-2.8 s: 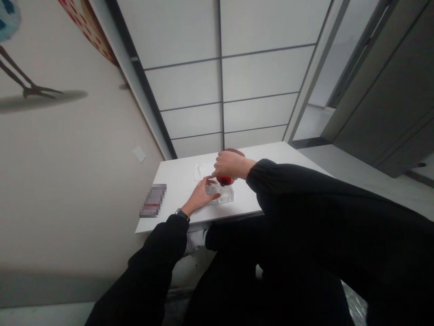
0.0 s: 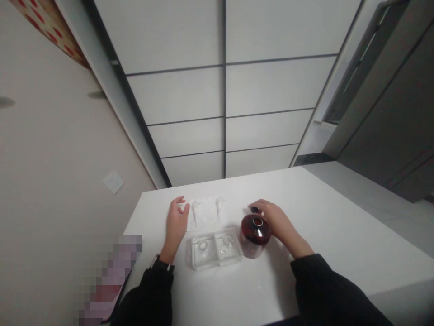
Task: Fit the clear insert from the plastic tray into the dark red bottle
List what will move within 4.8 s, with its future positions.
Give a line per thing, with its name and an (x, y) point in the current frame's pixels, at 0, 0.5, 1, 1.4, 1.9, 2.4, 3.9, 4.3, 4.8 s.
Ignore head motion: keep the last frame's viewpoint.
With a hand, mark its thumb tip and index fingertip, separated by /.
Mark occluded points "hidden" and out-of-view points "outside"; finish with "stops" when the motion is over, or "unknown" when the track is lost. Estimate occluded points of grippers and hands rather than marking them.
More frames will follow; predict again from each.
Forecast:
black bottle cap: (256, 210) (260, 216) (258, 221) (259, 221) (258, 221) (259, 223) stops
clear plastic insert with stem: (196, 211) (196, 211) (196, 211) (196, 211) (196, 211) (196, 211) (202, 244) stops
left hand: (187, 202)/(183, 197) (186, 202)/(182, 197) (188, 203)/(184, 197) (189, 204)/(185, 197) (192, 206)/(190, 200) (193, 204)/(190, 200) (207, 248)/(206, 239) (214, 254)/(207, 242) (212, 251)/(205, 239)
right hand: (251, 209)/(249, 209) (259, 221)/(258, 217) (253, 228)/(258, 223) (255, 227)/(262, 224) (254, 227)/(252, 211) (254, 223)/(252, 219) (258, 228)/(252, 221) stops

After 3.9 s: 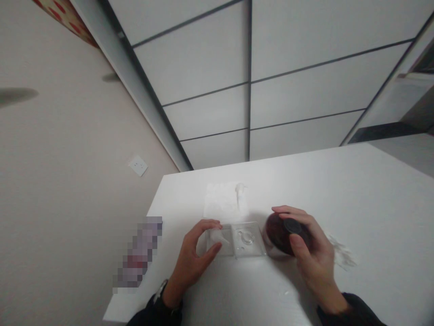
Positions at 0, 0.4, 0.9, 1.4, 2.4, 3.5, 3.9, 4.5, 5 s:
clear plastic insert with stem: (240, 192) (240, 192) (240, 192) (240, 192) (240, 192) (240, 192) (240, 192) (244, 173) (243, 232)
left hand: (220, 241)/(219, 231) (228, 249)/(221, 233) (227, 246)/(220, 230) (227, 246)/(222, 228) (224, 241)/(222, 234) (222, 257)/(214, 225) (225, 182)/(221, 178) (250, 172)/(246, 168) (250, 236)/(250, 231)

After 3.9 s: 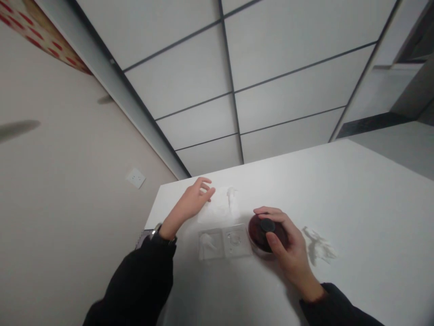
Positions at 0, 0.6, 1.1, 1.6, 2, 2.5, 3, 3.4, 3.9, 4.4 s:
clear plastic insert with stem: (231, 196) (229, 180) (230, 236) (235, 236) stops
left hand: (214, 190)/(212, 186) (234, 179)/(232, 175) (235, 239)/(235, 234) (236, 247)/(239, 222) (230, 249)/(240, 219) (226, 246)/(238, 218) (228, 246)/(239, 220) (230, 246)/(239, 218) (229, 243)/(237, 216) (234, 243)/(235, 212)

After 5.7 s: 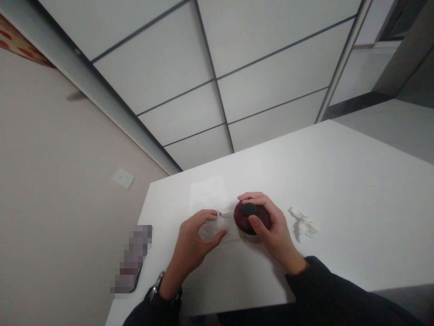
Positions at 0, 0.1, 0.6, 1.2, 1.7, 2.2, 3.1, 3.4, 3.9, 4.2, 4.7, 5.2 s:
black bottle cap: (250, 210) (249, 209) (249, 209) (250, 208) (250, 206) (251, 208) (249, 211) (247, 212) (245, 213) (246, 213) (246, 216) (244, 218)
left hand: (224, 228)/(220, 222) (225, 228)/(220, 222) (227, 227)/(220, 224) (226, 248)/(207, 204) (214, 249)/(197, 210) (215, 252)/(200, 214) (217, 249)/(198, 212) (216, 249)/(199, 212) stops
right hand: (248, 214)/(243, 206) (248, 214)/(243, 206) (247, 215)/(243, 206) (250, 230)/(241, 200) (245, 228)/(245, 194) (245, 233)/(246, 193) (240, 209)/(245, 206) (247, 211)/(243, 201) (240, 217)/(240, 205) (247, 213)/(240, 205) (249, 215)/(243, 204) (252, 214)/(241, 205)

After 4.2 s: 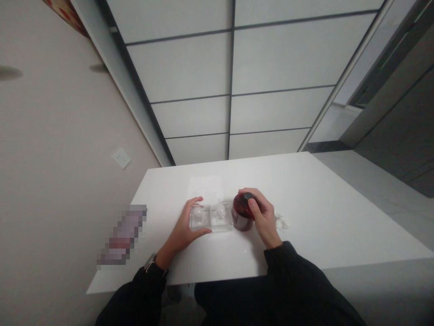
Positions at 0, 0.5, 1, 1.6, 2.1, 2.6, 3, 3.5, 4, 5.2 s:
black bottle cap: (248, 197) (250, 198) (249, 199) (258, 196) (244, 190) (239, 189) stops
clear plastic insert with stem: (197, 215) (197, 215) (197, 215) (197, 215) (197, 215) (197, 215) (199, 215) (197, 213) (197, 215) (188, 205)
left hand: (211, 228)/(201, 200) (211, 228)/(201, 201) (210, 228)/(201, 201) (210, 228)/(202, 201) (210, 229)/(202, 201) (211, 231)/(205, 205) (209, 227)/(205, 212) (210, 228)/(203, 211) (209, 229)/(202, 210) (191, 208)/(190, 197)
right hand: (248, 199)/(241, 195) (250, 200)/(243, 194) (251, 199)/(241, 194) (261, 197)/(248, 190) (239, 191)/(240, 191) (253, 188)/(246, 188) (242, 204)/(238, 200) stops

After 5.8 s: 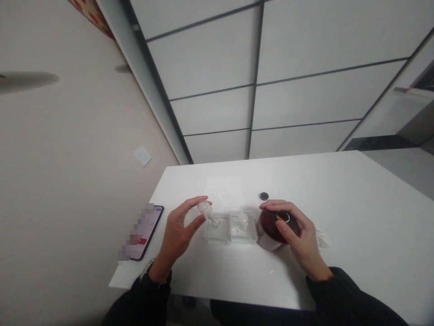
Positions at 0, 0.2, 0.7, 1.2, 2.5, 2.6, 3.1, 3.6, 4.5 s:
clear plastic insert with stem: (204, 209) (209, 210) (201, 189) (213, 184) (218, 185) stops
left hand: (207, 213)/(206, 200) (210, 215)/(209, 203) (202, 188)/(199, 178) (218, 181)/(214, 179) (246, 228)/(240, 215) (247, 236)/(242, 213) (240, 243)/(240, 216) (239, 240)/(238, 218) (239, 239)/(241, 214)

